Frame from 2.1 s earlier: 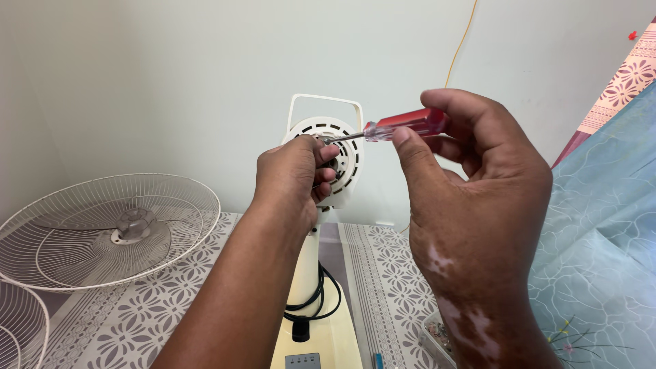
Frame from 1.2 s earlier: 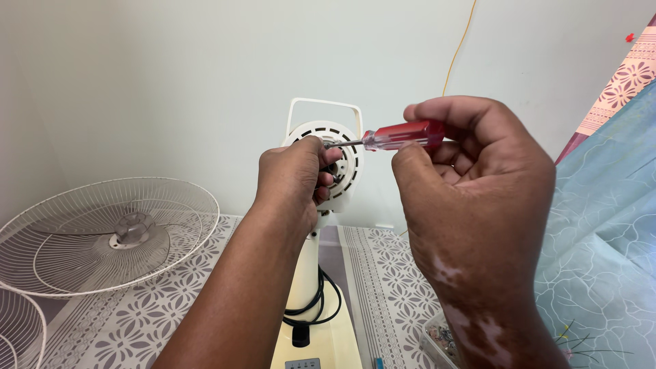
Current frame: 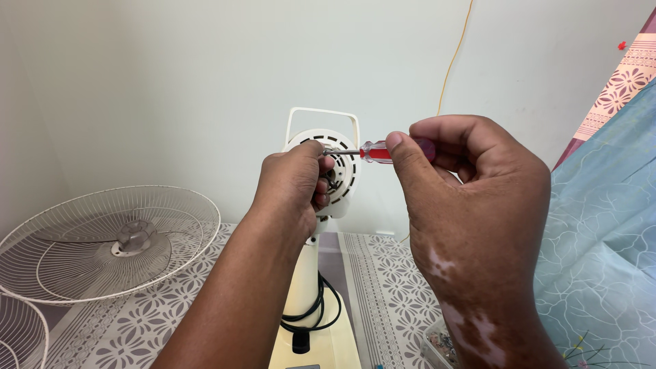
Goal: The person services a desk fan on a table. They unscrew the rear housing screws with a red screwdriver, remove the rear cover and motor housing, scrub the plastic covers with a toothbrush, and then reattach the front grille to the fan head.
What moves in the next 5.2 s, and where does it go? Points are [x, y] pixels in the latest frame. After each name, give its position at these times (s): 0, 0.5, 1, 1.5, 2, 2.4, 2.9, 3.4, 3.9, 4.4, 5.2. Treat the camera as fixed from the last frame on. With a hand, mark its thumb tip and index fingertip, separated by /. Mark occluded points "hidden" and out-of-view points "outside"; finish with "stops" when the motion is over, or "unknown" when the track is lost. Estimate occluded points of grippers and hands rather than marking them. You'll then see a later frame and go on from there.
right hand: [398, 140]/[409, 135] [397, 148]/[399, 141] [399, 148]/[404, 142] [396, 156]/[411, 131] [403, 148]/[404, 147] [406, 154]/[416, 132] [412, 149]/[421, 131] [419, 170]/[419, 137] [402, 155]/[419, 130] [407, 172]/[413, 142] [402, 157]/[419, 133]

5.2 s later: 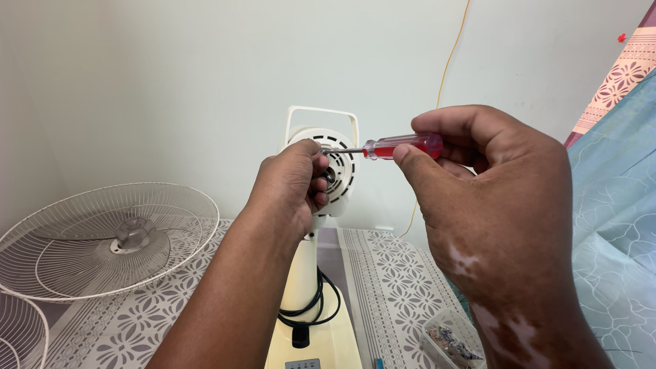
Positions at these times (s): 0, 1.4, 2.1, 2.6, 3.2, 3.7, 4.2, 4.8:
red-handled screwdriver: [390, 148] [209, 311] outside outside outside outside [362, 365] outside
left hand: [317, 149]/[320, 159] [131, 271]/[126, 284] outside outside [232, 358]/[243, 368] outside [373, 368]/outside outside
right hand: [401, 152]/[418, 127] [261, 270]/[276, 262] outside [253, 357]/[276, 356] outside outside outside outside

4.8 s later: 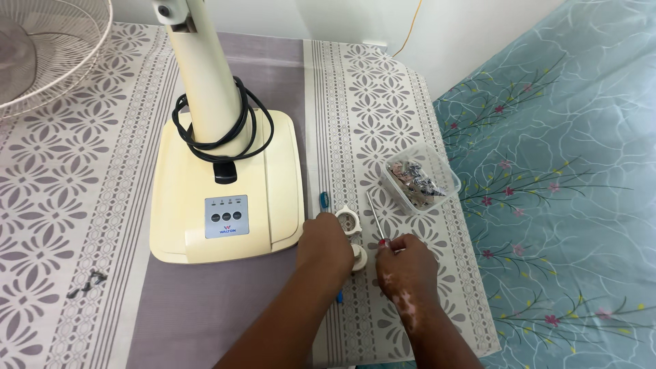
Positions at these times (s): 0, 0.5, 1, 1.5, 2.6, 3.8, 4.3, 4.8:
white plastic ring nut: [346, 221] [354, 220] [354, 219] [295, 245] [122, 277] hidden hidden hidden
white round blade cap: [357, 257] [357, 260] [365, 252] [300, 264] [136, 321] hidden hidden hidden
left hand: [344, 247]/[333, 236] [336, 230]/[344, 223] [342, 231]/[349, 222] [298, 241]/[302, 229] [178, 253]/[177, 249] outside outside outside
right hand: [382, 243]/[388, 254] [343, 261]/[357, 247] [358, 253]/[371, 248] [312, 256]/[329, 249] [200, 270]/[217, 253] outside outside outside

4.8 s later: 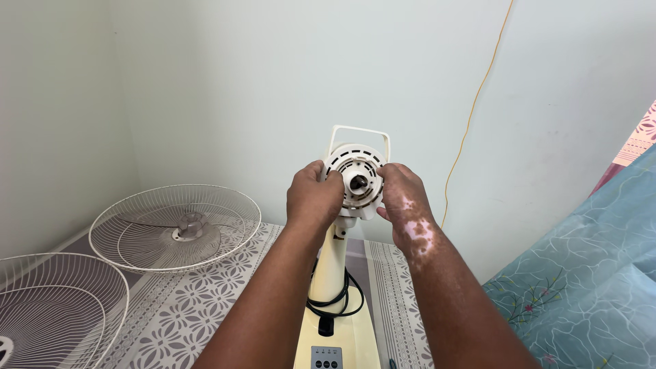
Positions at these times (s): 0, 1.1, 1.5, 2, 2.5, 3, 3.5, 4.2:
white vented motor cover with handle: [357, 178] [358, 183] [359, 188] [359, 198] [310, 220] [235, 273] [188, 354] outside
left hand: [334, 175]/[318, 165] [332, 177]/[317, 168] [325, 177]/[322, 174] [318, 182]/[317, 179] [259, 177]/[273, 209] [168, 245]/[189, 263] [165, 292]/[183, 316] [192, 310]/[194, 338]
right hand: [383, 170]/[375, 171] [390, 175]/[384, 174] [394, 179]/[392, 174] [390, 189]/[388, 184] [364, 196]/[349, 205] [292, 253]/[282, 255] [242, 320]/[237, 318] outside

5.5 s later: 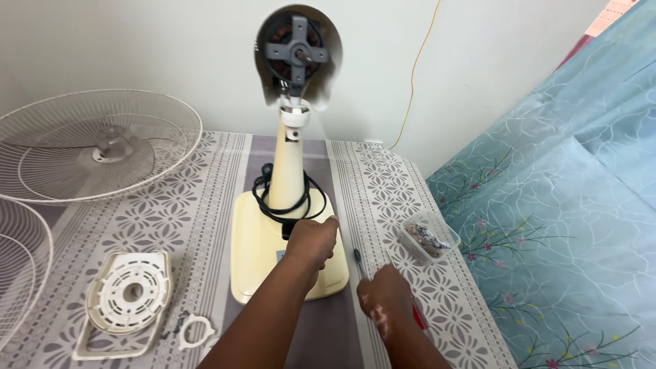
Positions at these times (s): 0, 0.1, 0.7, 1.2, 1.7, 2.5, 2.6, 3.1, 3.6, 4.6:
blue toothbrush: [363, 275] [366, 288] [360, 226] [353, 90] [336, 57] [333, 86] [330, 92] [312, 116] [318, 121] [258, 170]
left hand: [334, 217]/[328, 242] [337, 221]/[334, 245] [307, 190]/[307, 211] [279, 61]/[286, 77] [319, 58]/[317, 64] [319, 61]/[318, 65] [319, 62]/[319, 67] [313, 61]/[311, 63] [293, 119]/[292, 123] [175, 195]/[168, 204]
right hand: [368, 283]/[378, 288] [369, 294]/[380, 299] [361, 234]/[367, 241] [358, 109]/[359, 94] [340, 65]/[334, 86] [336, 92]/[334, 121] [335, 102]/[335, 132] [319, 121]/[317, 145] [322, 131]/[316, 148] [277, 178]/[287, 202]

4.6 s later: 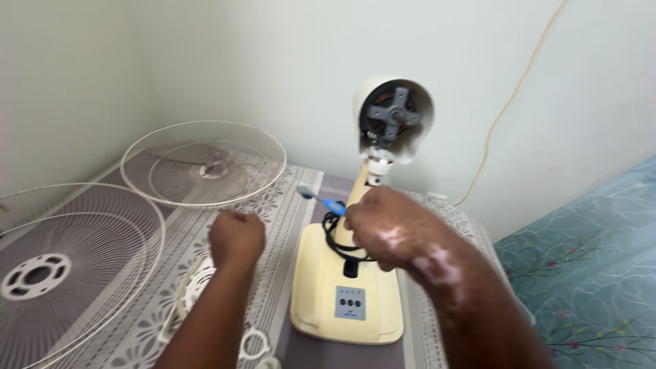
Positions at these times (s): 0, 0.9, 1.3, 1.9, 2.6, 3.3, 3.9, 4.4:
white vented motor cover with handle: [195, 290] [232, 256] [285, 220] [325, 226] [314, 212] [328, 209] [340, 203] [316, 188]
blue toothbrush: [333, 206] [282, 255] [324, 230] [379, 233] [372, 224] [353, 225] [355, 230] [344, 209]
left hand: [254, 215]/[245, 222] [229, 238]/[224, 249] [275, 185]/[283, 200] [303, 184]/[315, 195] [284, 174]/[295, 184] [300, 169]/[309, 179] [324, 164]/[326, 172] [284, 154]/[299, 162]
right hand: [350, 216]/[355, 240] [295, 264]/[292, 287] [335, 237]/[344, 266] [388, 236]/[398, 267] [382, 226]/[391, 257] [364, 229]/[377, 259] [362, 230]/[363, 260] [359, 219]/[357, 252]

